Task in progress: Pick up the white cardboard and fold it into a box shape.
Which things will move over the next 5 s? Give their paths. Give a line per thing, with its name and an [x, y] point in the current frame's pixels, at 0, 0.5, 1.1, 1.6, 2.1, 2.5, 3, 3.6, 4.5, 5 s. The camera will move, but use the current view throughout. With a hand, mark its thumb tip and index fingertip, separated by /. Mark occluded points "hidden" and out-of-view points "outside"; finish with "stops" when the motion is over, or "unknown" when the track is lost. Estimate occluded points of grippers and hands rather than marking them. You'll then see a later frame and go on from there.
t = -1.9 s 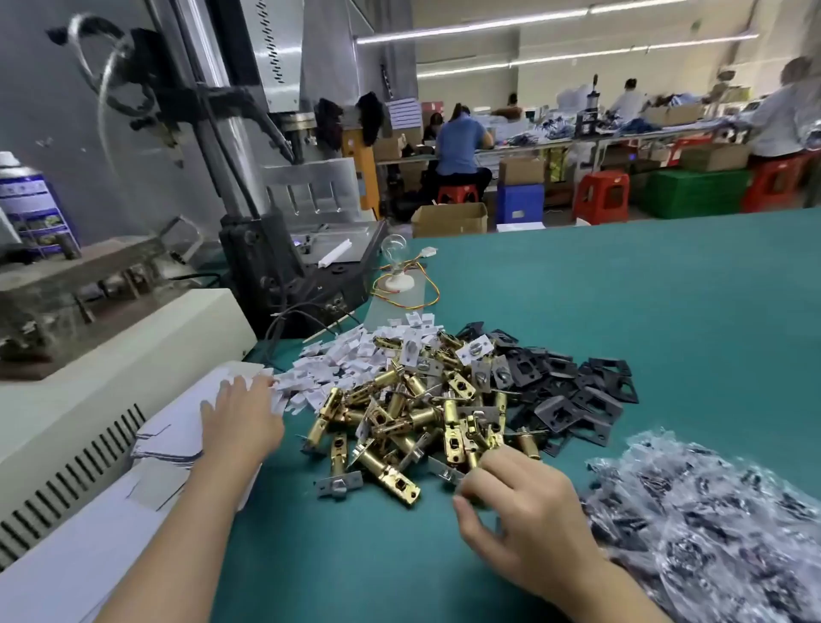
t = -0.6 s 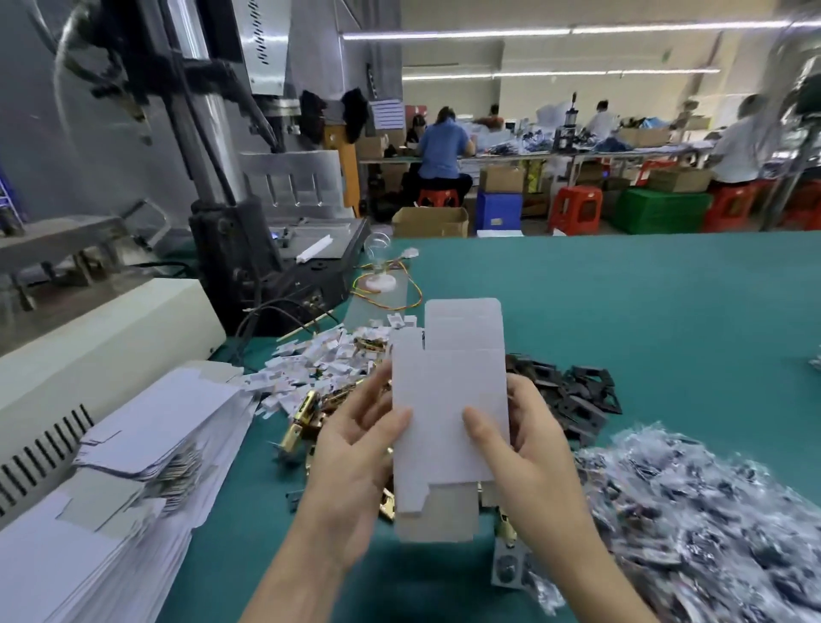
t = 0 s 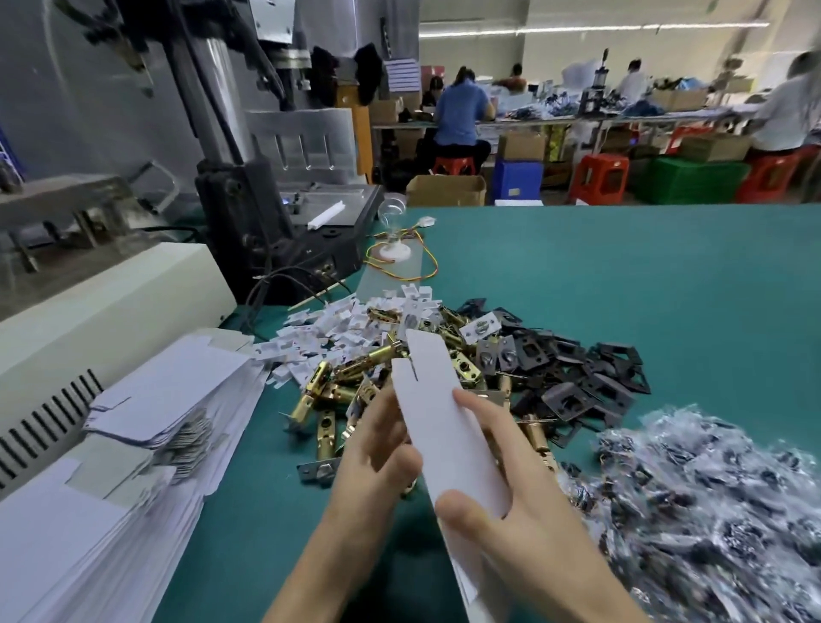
white cardboard box: [452, 462] [458, 503] [478, 455] [448, 436] [452, 449] [440, 464] [463, 470] [463, 502] [484, 512] [487, 527]
left hand: [430, 451]/[430, 374] [418, 414]/[401, 435] [473, 443]/[434, 366] [434, 427]/[409, 357] [428, 412]/[436, 392] [397, 402]/[424, 402] [430, 418]/[418, 360] [414, 414]/[426, 409] [420, 421]/[423, 367] [442, 429]/[456, 425]
right hand: [436, 511]/[450, 391] [413, 589]/[405, 466] [499, 418]/[469, 388] [475, 444]/[479, 385] [473, 456]/[484, 424] [470, 448]/[474, 422] [493, 432]/[499, 364] [487, 435]/[466, 410] [493, 424]/[495, 389] [479, 438]/[473, 415]

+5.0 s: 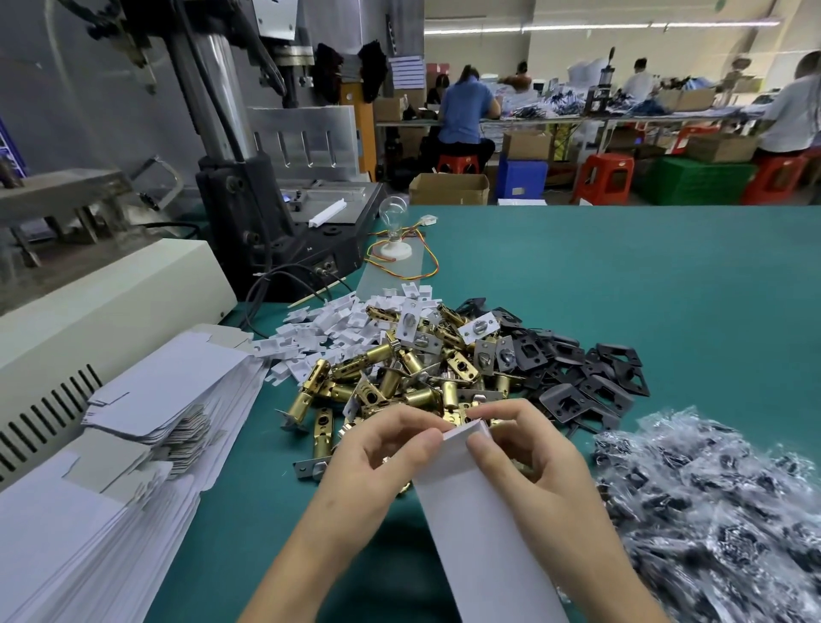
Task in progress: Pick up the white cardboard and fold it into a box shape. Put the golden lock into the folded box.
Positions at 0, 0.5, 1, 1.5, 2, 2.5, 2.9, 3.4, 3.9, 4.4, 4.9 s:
white cardboard box: [481, 527] [463, 518] [461, 522] [475, 524] [468, 530] [483, 530] [487, 531] [486, 529] [431, 472] [437, 477] [448, 512]
left hand: [436, 429]/[451, 425] [423, 419]/[445, 401] [414, 424]/[442, 404] [426, 425]/[459, 406] [429, 425]/[459, 405] [441, 432]/[466, 395] [436, 428]/[455, 403] [430, 420]/[452, 412] [392, 396]/[418, 443] [425, 469]/[430, 450] [446, 513]/[439, 469]
right hand: [473, 439]/[468, 415] [466, 450]/[463, 412] [464, 453]/[456, 417] [467, 452]/[458, 428] [458, 459]/[452, 436] [465, 444]/[455, 404] [478, 438]/[463, 412] [486, 431]/[475, 407] [436, 486]/[443, 421] [508, 419]/[485, 394] [468, 321]/[457, 308]

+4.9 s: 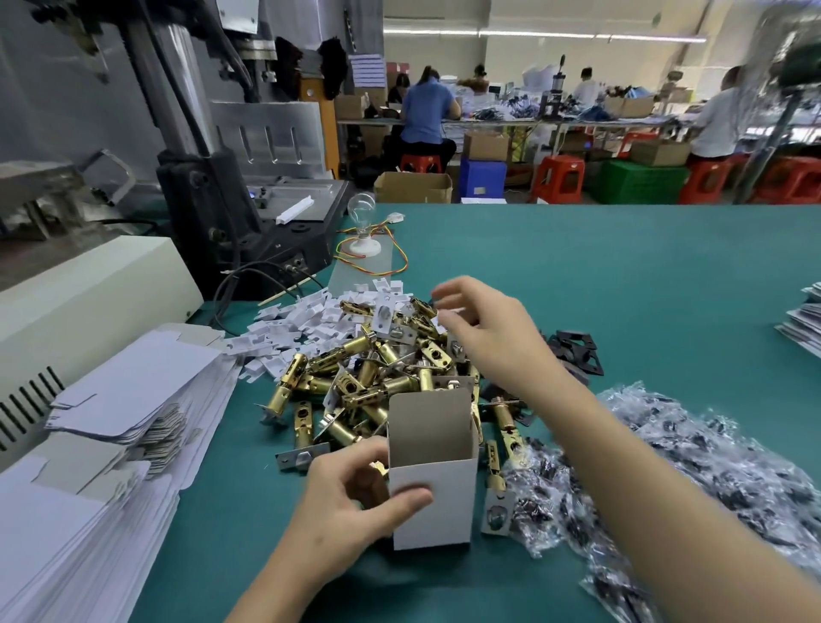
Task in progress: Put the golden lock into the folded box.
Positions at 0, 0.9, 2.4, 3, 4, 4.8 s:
white cardboard box: [432, 482] [428, 477] [432, 500] [432, 500] [428, 485] [443, 480]
golden lock latch: [382, 320] [365, 277] [399, 390] [384, 397] [430, 399] [454, 441]
left hand: [430, 483]/[421, 447] [425, 475]/[419, 434] [412, 426]/[438, 409] [413, 435]/[433, 421] [431, 470]/[409, 400] [450, 505]/[449, 447]
right hand: [443, 309]/[432, 297] [383, 264]/[390, 264] [443, 421]/[440, 416] [385, 378]/[405, 378] [439, 379]/[433, 360] [441, 440]/[454, 419]

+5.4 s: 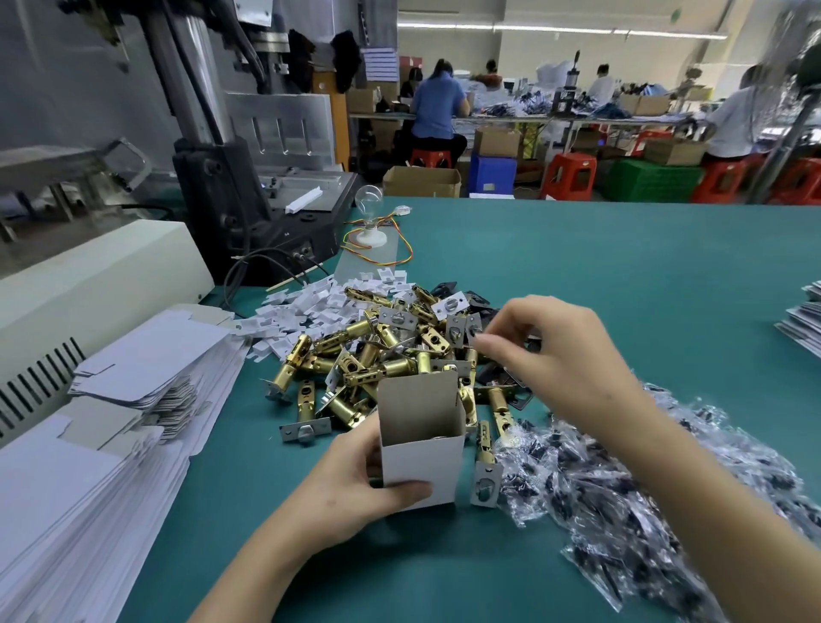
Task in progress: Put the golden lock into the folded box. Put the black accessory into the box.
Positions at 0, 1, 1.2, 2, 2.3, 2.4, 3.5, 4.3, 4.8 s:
white cardboard box: [422, 452] [433, 452] [439, 452] [416, 435] [411, 429] [412, 433] stops
small white plastic accessory: hidden hidden hidden [316, 279] [389, 350] [399, 373] hidden hidden hidden
black plate accessory: hidden hidden hidden hidden hidden hidden [532, 365] [439, 311] [408, 387]
left hand: [428, 481]/[433, 419] [443, 479]/[445, 426] [443, 475]/[449, 419] [440, 464]/[424, 406] [438, 454]/[414, 392] [439, 458]/[417, 398] [442, 468]/[420, 391] [443, 469]/[418, 394] [442, 467]/[418, 404]
right hand: [472, 339]/[485, 352] [339, 299]/[344, 292] [330, 297]/[342, 291] [330, 269]/[341, 262] [398, 342]/[401, 334] [400, 357]/[401, 352] [518, 376]/[544, 364] [460, 307]/[447, 308] [396, 369]/[406, 369]

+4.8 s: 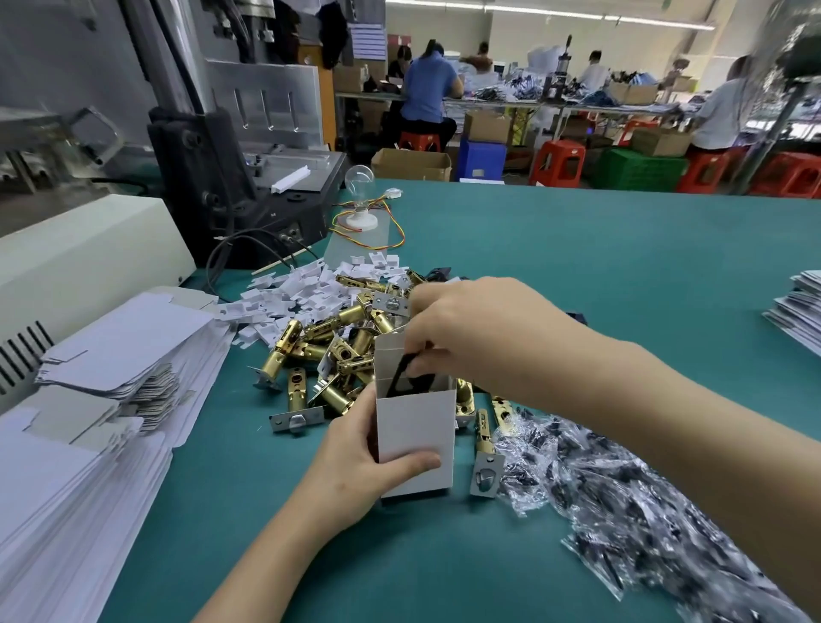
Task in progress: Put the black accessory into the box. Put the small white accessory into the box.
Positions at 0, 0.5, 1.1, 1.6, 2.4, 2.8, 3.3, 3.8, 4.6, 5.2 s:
small clear bag of screws: hidden hidden [528, 436] [510, 368] [382, 391] [383, 390] hidden hidden hidden hidden
left hand: [444, 458]/[418, 393] [445, 459]/[421, 389] [444, 471]/[423, 389] [445, 469]/[419, 383] [432, 434]/[396, 374] [415, 415]/[370, 361] [404, 411]/[394, 382] [383, 391]/[397, 386] [388, 403]/[414, 377] [395, 396]/[421, 380]
right hand: [397, 357]/[407, 356] [396, 360]/[388, 367] [518, 459]/[505, 416] [516, 372]/[526, 365] [387, 381]/[407, 395] [399, 401]/[384, 381] [388, 369]/[404, 381] [439, 372]/[423, 392] [460, 372]/[454, 366] [443, 386]/[435, 388]

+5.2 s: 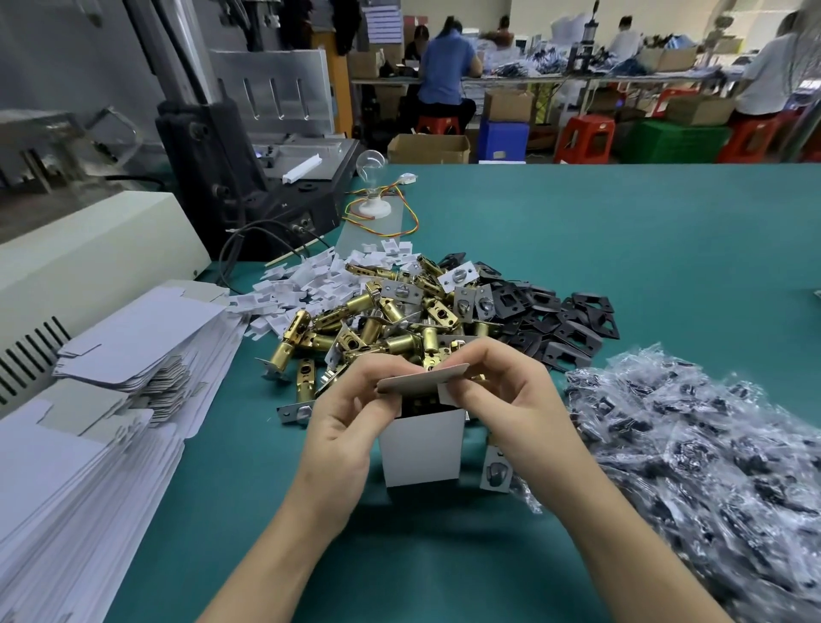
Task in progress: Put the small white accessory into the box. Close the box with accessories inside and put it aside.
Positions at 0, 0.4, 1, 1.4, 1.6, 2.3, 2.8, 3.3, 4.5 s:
white cardboard box: [422, 434] [426, 436] [424, 433] [422, 433] [423, 433] [424, 430] [413, 417] [407, 390] [589, 298]
left hand: [396, 387]/[422, 371] [399, 387]/[419, 383] [399, 395]/[412, 377] [389, 389]/[415, 378] [385, 389]/[413, 377] [398, 398]/[410, 386] [392, 385]/[393, 362] [364, 369]/[367, 344] [358, 371]/[399, 376]
right hand: [448, 377]/[438, 379] [472, 385]/[435, 385] [446, 387]/[429, 373] [451, 386]/[427, 374] [455, 389]/[431, 374] [451, 405]/[429, 379] [430, 417]/[438, 342] [393, 452]/[411, 321] [578, 309]/[598, 287]

